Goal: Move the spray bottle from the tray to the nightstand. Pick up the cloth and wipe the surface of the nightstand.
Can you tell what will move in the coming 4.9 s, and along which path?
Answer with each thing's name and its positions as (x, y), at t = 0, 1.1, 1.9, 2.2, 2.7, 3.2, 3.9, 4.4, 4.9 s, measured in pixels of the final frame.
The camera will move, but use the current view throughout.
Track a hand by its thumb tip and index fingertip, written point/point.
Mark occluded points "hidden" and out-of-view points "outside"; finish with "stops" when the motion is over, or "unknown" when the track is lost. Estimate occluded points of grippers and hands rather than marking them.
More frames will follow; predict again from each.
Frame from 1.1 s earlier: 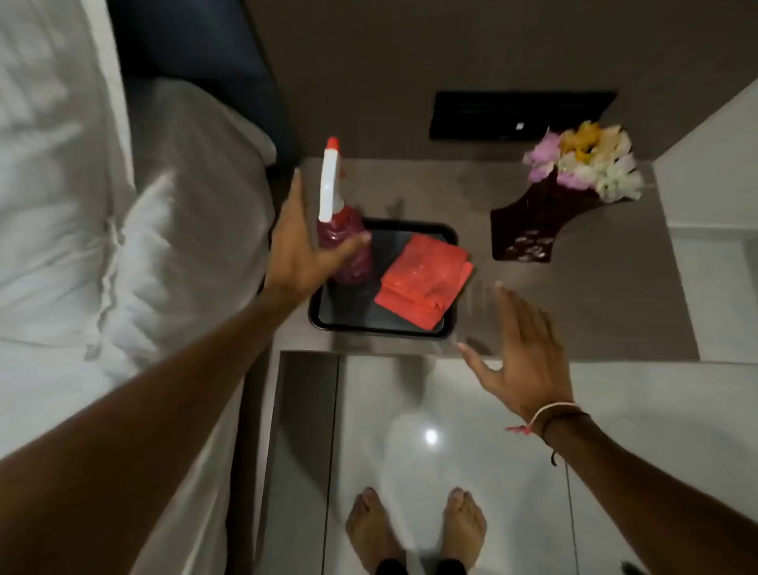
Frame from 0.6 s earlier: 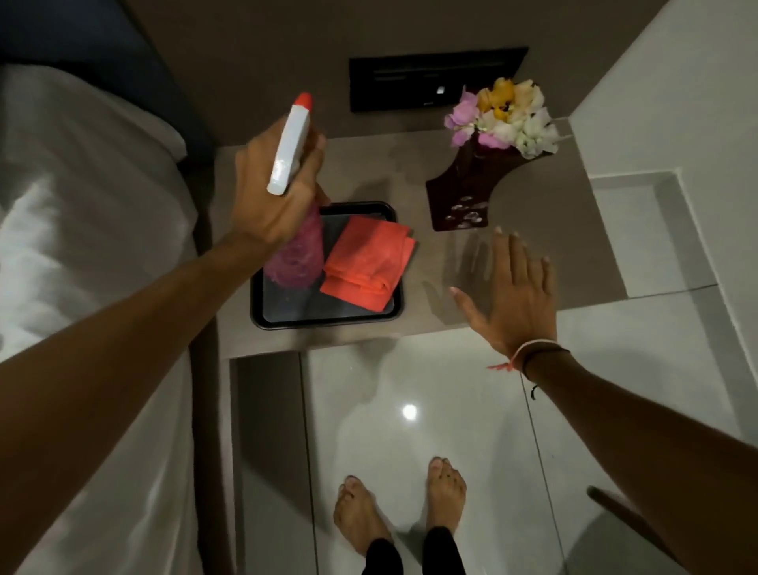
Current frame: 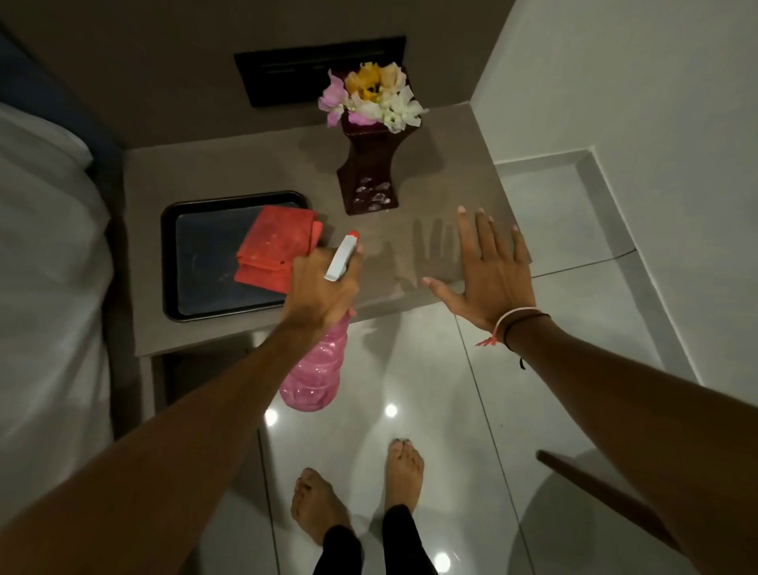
pink spray bottle with white trigger head: (322, 338) (139, 202) (173, 215) stops
folded red cloth: (277, 248) (277, 248) (272, 252) (330, 257) (448, 238) (440, 203) (377, 172) (395, 205) (380, 181)
dark red vase with flowers: (371, 148) (371, 148) (371, 148) (371, 148) (371, 148) (378, 143) (374, 112) (370, 121) (370, 113)
left hand: (355, 245)/(353, 280) (108, 106)/(136, 143) (175, 197)/(124, 173) (248, 330)/(220, 285) (387, 164)/(371, 96) (391, 133)/(393, 74) (383, 87)/(386, 38) (383, 86)/(387, 36) (380, 80)/(381, 33)
right hand: (428, 279)/(468, 214) (302, 258)/(321, 217) (281, 251)/(294, 234) (341, 268)/(341, 249) (433, 262)/(444, 238) (437, 211)/(450, 202) (359, 201)/(359, 159) (388, 233)/(394, 195) (369, 214)/(362, 171)

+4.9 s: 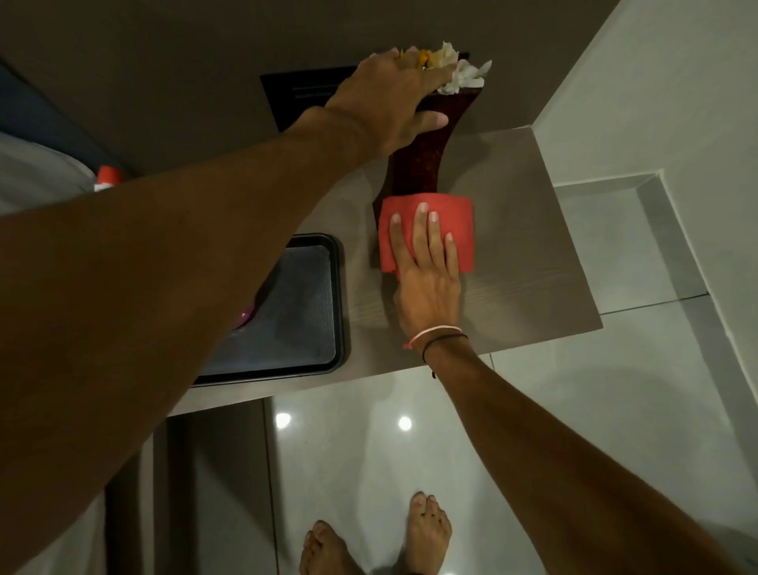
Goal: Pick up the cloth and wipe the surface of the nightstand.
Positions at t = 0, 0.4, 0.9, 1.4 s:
folded red cloth: (426, 232) (427, 272) (415, 346) (305, 329)
dark red vase with flowers: (422, 152) (423, 164) (429, 200) (390, 215)
left hand: (439, 115)/(442, 54) (444, 126)/(448, 63) (448, 188)/(466, 120) (310, 235)/(291, 150)
right hand: (410, 269)/(404, 216) (391, 309)/(395, 256) (429, 321)/(414, 310) (311, 286)/(318, 274)

